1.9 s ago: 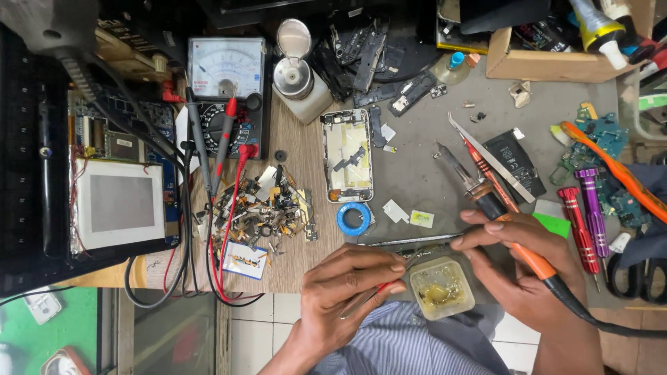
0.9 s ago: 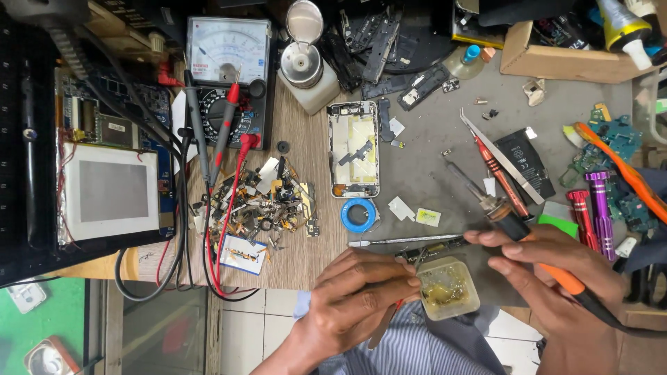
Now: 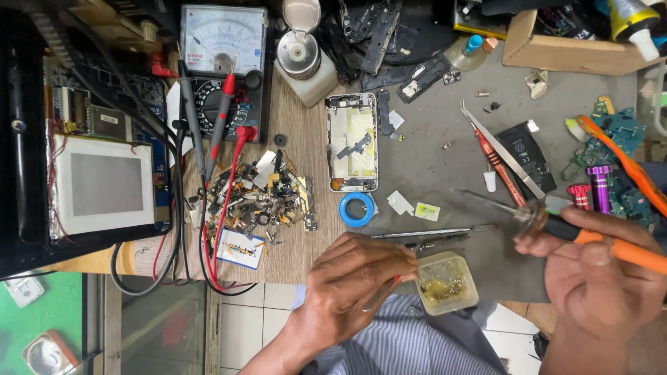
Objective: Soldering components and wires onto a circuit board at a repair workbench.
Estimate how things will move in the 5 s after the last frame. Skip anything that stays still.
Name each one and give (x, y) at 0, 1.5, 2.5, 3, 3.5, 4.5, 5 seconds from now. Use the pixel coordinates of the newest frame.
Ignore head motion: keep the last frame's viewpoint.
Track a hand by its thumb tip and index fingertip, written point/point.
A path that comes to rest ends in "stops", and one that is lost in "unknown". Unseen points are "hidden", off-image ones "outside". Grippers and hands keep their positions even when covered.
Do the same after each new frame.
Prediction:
orange-handled soldering iron: (571, 232) (548, 252) stops
metal tweezers with red grip: (388, 286) (394, 283) (401, 304) (384, 298) (388, 293) (377, 286) (388, 280)
left hand: (408, 278)/(415, 268) (407, 274)/(411, 268) (410, 295)/(420, 284) (411, 294)/(407, 276) (415, 288)/(413, 268) (400, 285)/(404, 258) (409, 283)/(411, 251)
right hand: (594, 249)/(580, 224) (565, 245)/(550, 237) (562, 243)/(553, 234) (559, 243)/(550, 233) (560, 243)/(551, 236) (559, 243)/(548, 238) (558, 244)/(543, 238)

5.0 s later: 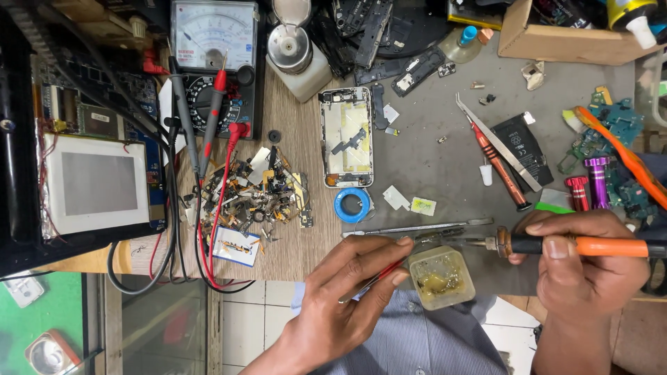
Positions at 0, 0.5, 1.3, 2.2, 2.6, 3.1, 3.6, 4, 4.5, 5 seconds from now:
metal tweezers with red grip: (380, 275) (387, 276) (376, 284) stops
left hand: (401, 278)/(403, 245) (404, 274)/(410, 249) (399, 274)/(411, 260) stops
right hand: (553, 237)/(539, 230) (553, 238)/(540, 230) (555, 235)/(545, 224) (555, 238)/(545, 225) (557, 234)/(549, 221) (554, 232)/(542, 227) (551, 220)/(545, 221) (552, 218)/(552, 226) (549, 224)/(553, 230) (564, 231)/(553, 227)

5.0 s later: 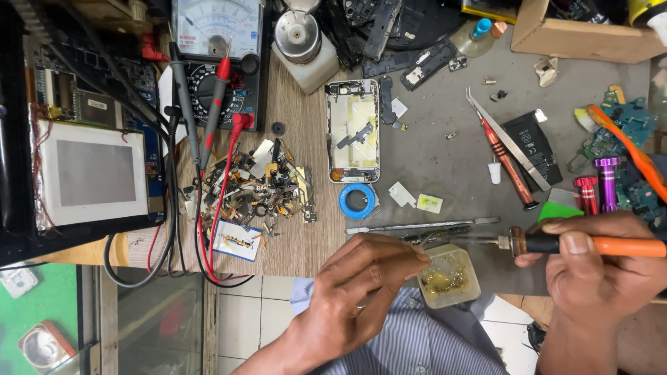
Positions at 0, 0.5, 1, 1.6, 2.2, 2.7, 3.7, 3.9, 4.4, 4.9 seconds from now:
right hand: (574, 232)/(561, 227) (569, 231)/(560, 224) (571, 228)/(560, 226) (568, 227)/(559, 226) (569, 228)/(559, 225) (564, 221)/(562, 228) (562, 224)/(559, 230) (563, 228)/(564, 227) stops

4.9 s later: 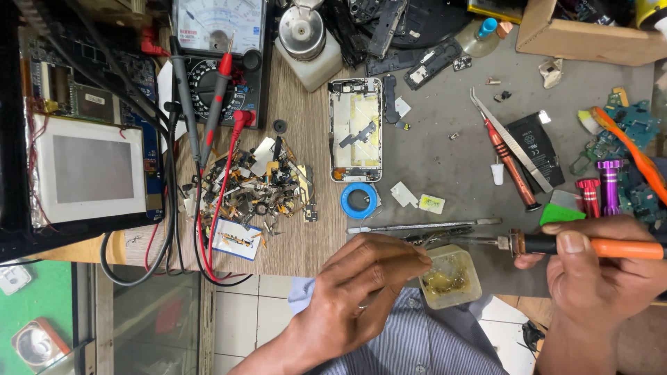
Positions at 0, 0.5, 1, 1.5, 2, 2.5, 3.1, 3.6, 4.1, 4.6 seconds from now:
orange-handled soldering iron: (553, 244) (550, 247) (550, 246) (551, 246) (553, 248) (563, 248) (565, 235) (552, 229) (528, 229) (532, 223)
metal tweezers with red grip: (387, 285) (388, 286) (387, 286) (387, 286) (387, 286) (387, 287) (390, 285) (385, 286) (374, 295) (354, 287)
left hand: (404, 274)/(425, 265) (408, 273)/(427, 265) (407, 274)/(427, 267) (410, 276)/(428, 266) (406, 274)/(427, 267) (411, 275)/(429, 270) (417, 275)/(431, 264) (418, 273)/(429, 259) (409, 283)/(416, 270) (372, 293)/(375, 282)
right hand: (570, 232)/(566, 229) (565, 234)/(563, 234) (565, 234)/(563, 231) (565, 234)/(562, 228) (568, 236)/(567, 231) (580, 236)/(569, 234) (595, 252)/(579, 220) (509, 251)/(537, 226) (483, 235)/(510, 222) (486, 227)/(521, 222)

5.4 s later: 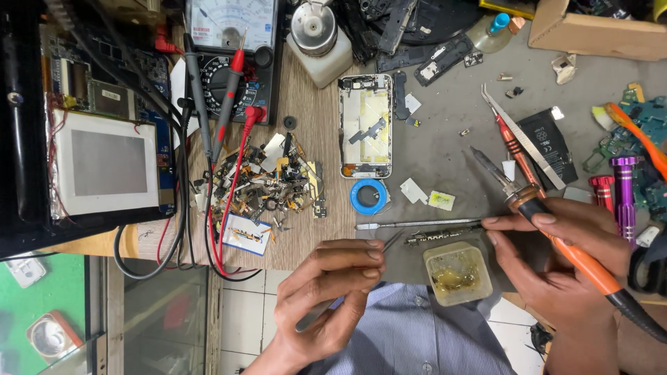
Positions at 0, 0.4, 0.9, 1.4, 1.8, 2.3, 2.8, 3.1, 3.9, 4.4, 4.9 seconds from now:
orange-handled soldering iron: (543, 220) (540, 222) (543, 221) (544, 227) (541, 230) (535, 231) (535, 232) (535, 229) (538, 226) (590, 232) (559, 220)
metal tweezers with red grip: (356, 278) (353, 275) (335, 268) (337, 267) (349, 266) (365, 272) (390, 262) (397, 257) (396, 276) (398, 277) (391, 270)
left hand: (367, 279)/(376, 279) (371, 276)/(375, 272) (355, 263)/(349, 255) (340, 273)/(343, 266) (350, 273)/(354, 261) (370, 287)/(375, 280) (396, 276)/(412, 270) (403, 282)/(418, 267) (412, 273)/(416, 256) (405, 265)/(418, 252) (394, 257)/(414, 247)
right hand: (497, 233)/(495, 220) (491, 227)/(533, 220) (488, 225)/(529, 215) (490, 232)/(545, 230) (487, 235)/(539, 229) (489, 238)/(527, 230) (487, 241)/(520, 230) (489, 241)/(524, 228) (486, 232)/(530, 224) (621, 238)/(611, 218) (572, 209)/(559, 205)

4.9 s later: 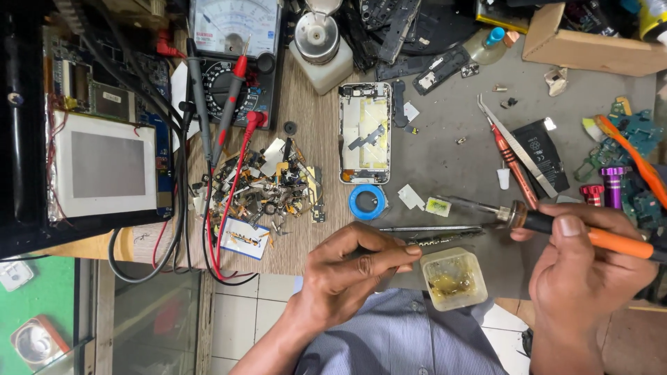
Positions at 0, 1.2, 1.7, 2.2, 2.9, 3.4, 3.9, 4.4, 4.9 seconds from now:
orange-handled soldering iron: (552, 226) (524, 257) (521, 256) (519, 258) stops
metal tweezers with red grip: (391, 274) (383, 273) (383, 274) (388, 268) (385, 284) (381, 284) stops
left hand: (393, 261)/(414, 252) (396, 266)/(411, 252) (379, 270)/(407, 252) (405, 263)/(411, 243) (408, 271)/(408, 261) (402, 271)/(406, 265) stops
right hand: (565, 216)/(552, 212) (531, 246)/(522, 232) (527, 245)/(519, 233) (524, 245)/(514, 236) (523, 248)/(513, 238) (522, 248)/(511, 239) (524, 248)/(513, 239) (521, 251)/(512, 239) (516, 252)/(513, 243)

